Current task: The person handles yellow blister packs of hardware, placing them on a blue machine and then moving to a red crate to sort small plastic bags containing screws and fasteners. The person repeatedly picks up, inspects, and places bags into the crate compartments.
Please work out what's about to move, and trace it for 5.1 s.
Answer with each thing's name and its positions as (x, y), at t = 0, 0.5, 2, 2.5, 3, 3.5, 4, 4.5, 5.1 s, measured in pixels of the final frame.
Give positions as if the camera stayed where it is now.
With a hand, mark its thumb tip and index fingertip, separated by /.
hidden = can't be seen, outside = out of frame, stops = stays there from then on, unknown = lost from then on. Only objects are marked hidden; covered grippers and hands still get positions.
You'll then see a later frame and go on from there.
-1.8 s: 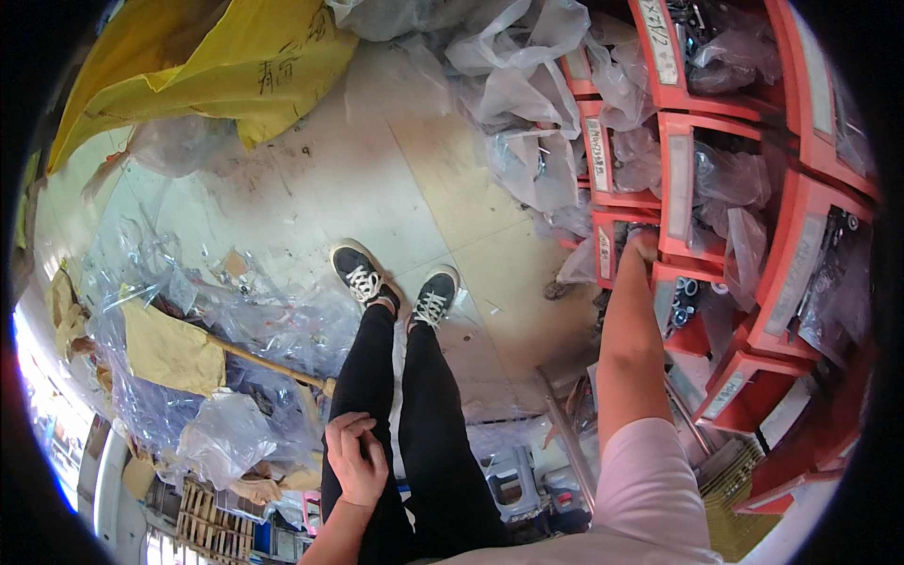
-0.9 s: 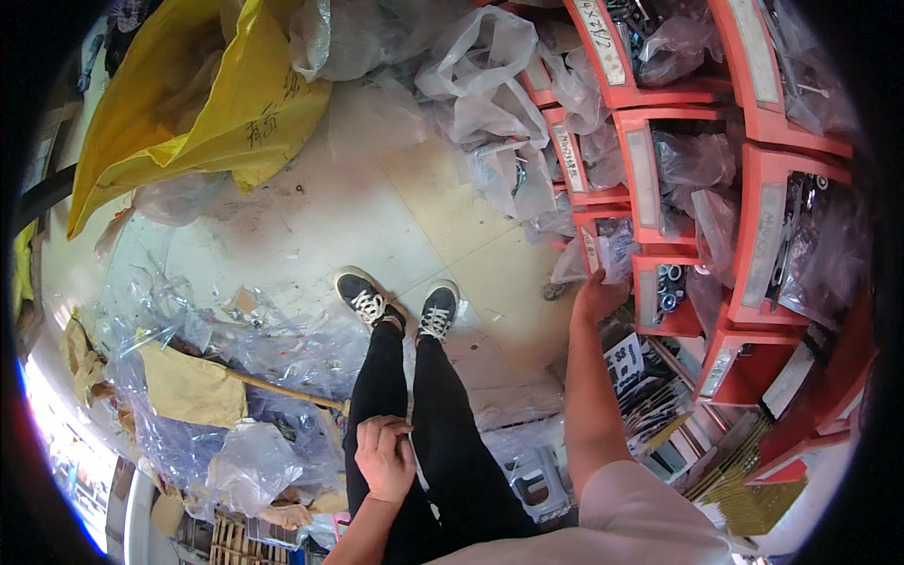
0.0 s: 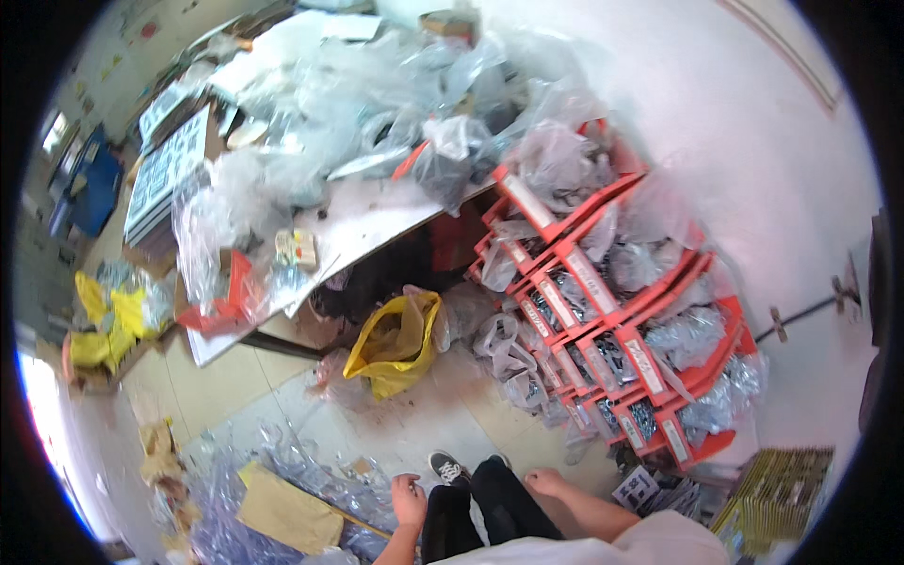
clear plastic bag of silver bolts: hidden hidden (450, 92) (443, 92) (407, 24) (326, 165) (342, 180) (353, 184) (339, 171)
left hand: (416, 489)/(416, 481) (356, 435)/(357, 430) (374, 295)/(378, 290) (374, 308)/(378, 303) (351, 282)/(354, 278) (301, 231)/(301, 229) (314, 211)/(314, 189) (315, 201)/(306, 174) (319, 194)/(309, 167)
right hand: (525, 478)/(527, 479) (485, 308)/(480, 307) (482, 84)/(480, 83) (460, 99)/(465, 96) outside (361, 163)/(359, 160) (381, 201)/(377, 195) (349, 225)/(349, 227) (332, 126)/(332, 126)

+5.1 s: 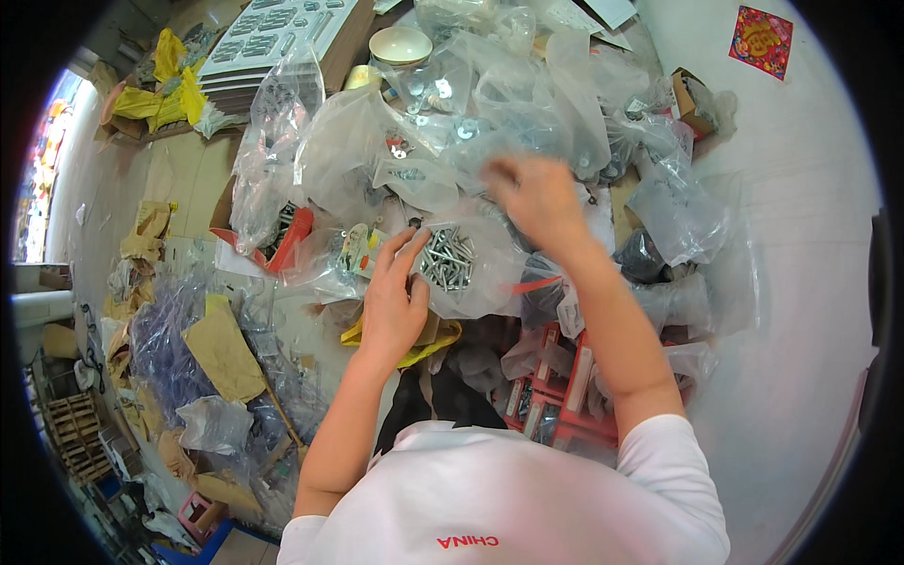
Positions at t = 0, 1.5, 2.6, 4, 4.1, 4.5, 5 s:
frosted plastic bag of bolts with a marker scribble: (487, 141) (390, 380) (401, 370) (419, 312) (415, 307) (399, 291) (325, 294)
handful of silver bolts: hidden hidden hidden (460, 315) (448, 318) (447, 260) (446, 257)
left hand: (415, 279)/(426, 233) (330, 357)/(367, 351) (336, 344)/(371, 333) (352, 318)/(385, 307) (347, 312)/(380, 303) (326, 301)/(354, 293) (299, 326)/(318, 306)
right hand: (490, 187)/(492, 177) (382, 405)/(383, 383) (381, 386)/(374, 353) (454, 371)/(437, 332) (448, 379)/(426, 341) (454, 304)/(437, 268) (462, 266)/(459, 249)

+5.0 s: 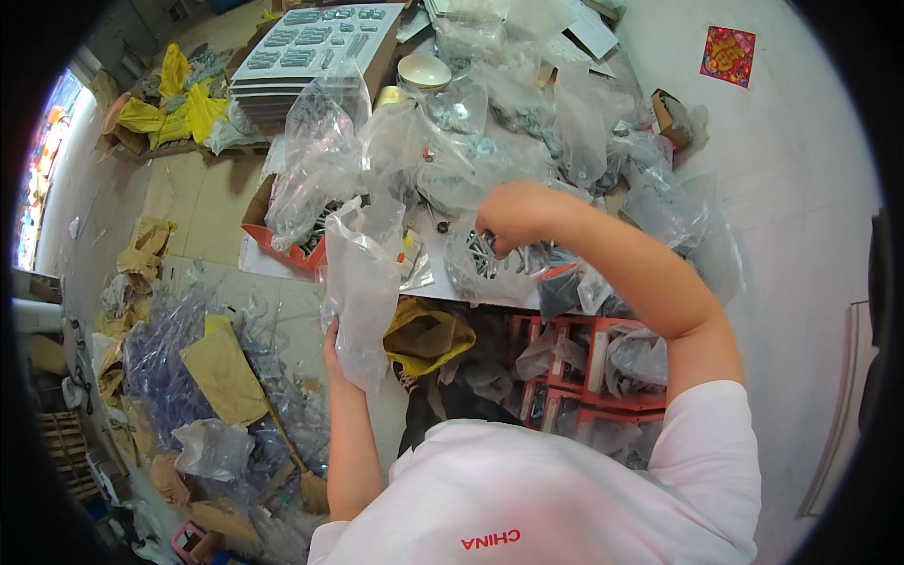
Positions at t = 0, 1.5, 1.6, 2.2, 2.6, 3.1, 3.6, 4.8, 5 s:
frosted plastic bag of bolts with a marker scribble: (362, 290) (417, 306) (416, 309) (414, 261) (424, 228) (435, 172) (509, 194) (531, 195) (522, 182)
left hand: (334, 321)/(353, 302) (374, 288)/(381, 283) (376, 292)/(384, 287) (364, 197)/(380, 207) (397, 137)/(416, 157) (403, 102)/(412, 111) (549, 123)/(538, 121) (556, 109)/(542, 113) (529, 90)/(526, 100)
right hand: (503, 249)/(498, 237) (540, 276)/(536, 273) (543, 278)/(539, 275) (515, 248)/(509, 234) (519, 240)/(506, 234) (514, 233)/(511, 215) (544, 236)/(530, 229) (551, 244)/(543, 227) (519, 226)/(509, 208)

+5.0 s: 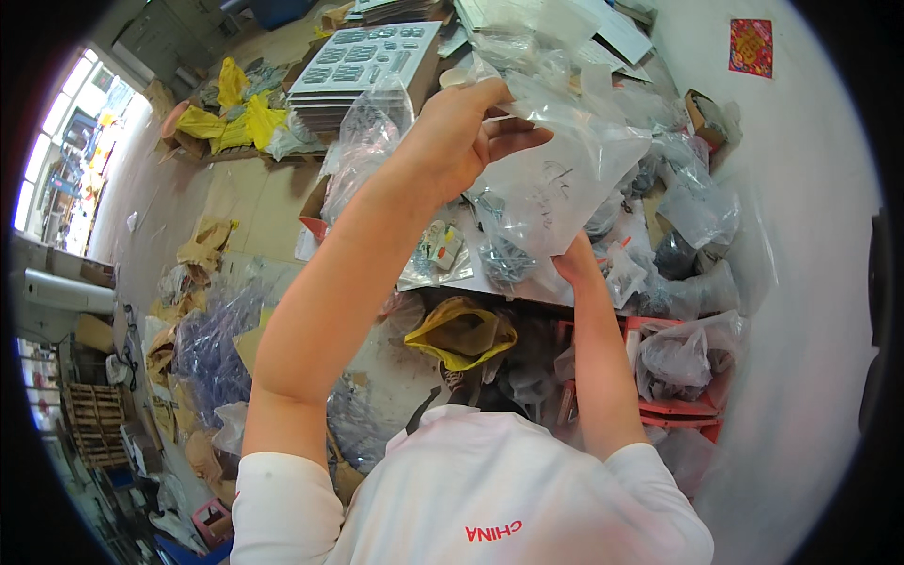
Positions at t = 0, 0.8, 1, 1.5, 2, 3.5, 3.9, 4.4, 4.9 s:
clear plastic bag of silver bolts: (506, 258) (508, 243) (506, 244) (508, 245) (515, 239) stops
frosted plastic bag of bolts with a marker scribble: (551, 181) (221, 370) (242, 365) (301, 350) stops
large clear plastic bag with handwritten numbers: (699, 208) (699, 208) (699, 208) (699, 208) (699, 208) (739, 239) (730, 281) (705, 322) (637, 363)
left hand: (513, 87)/(517, 97) (180, 387)/(192, 384) (269, 351)/(273, 351) (482, 245)/(464, 230) (455, 231)/(459, 220) (619, 282)/(631, 259) (592, 294)/(610, 278) (576, 301)/(597, 293) (566, 319)/(575, 306)
right hand: (547, 220)/(538, 204) (522, 211)/(529, 207) (518, 226)/(527, 221) (526, 288)/(528, 283) (536, 279)/(538, 268) (848, 286)/(837, 267) (850, 347)/(836, 314) (729, 430)/(726, 399) (592, 338)/(586, 318)

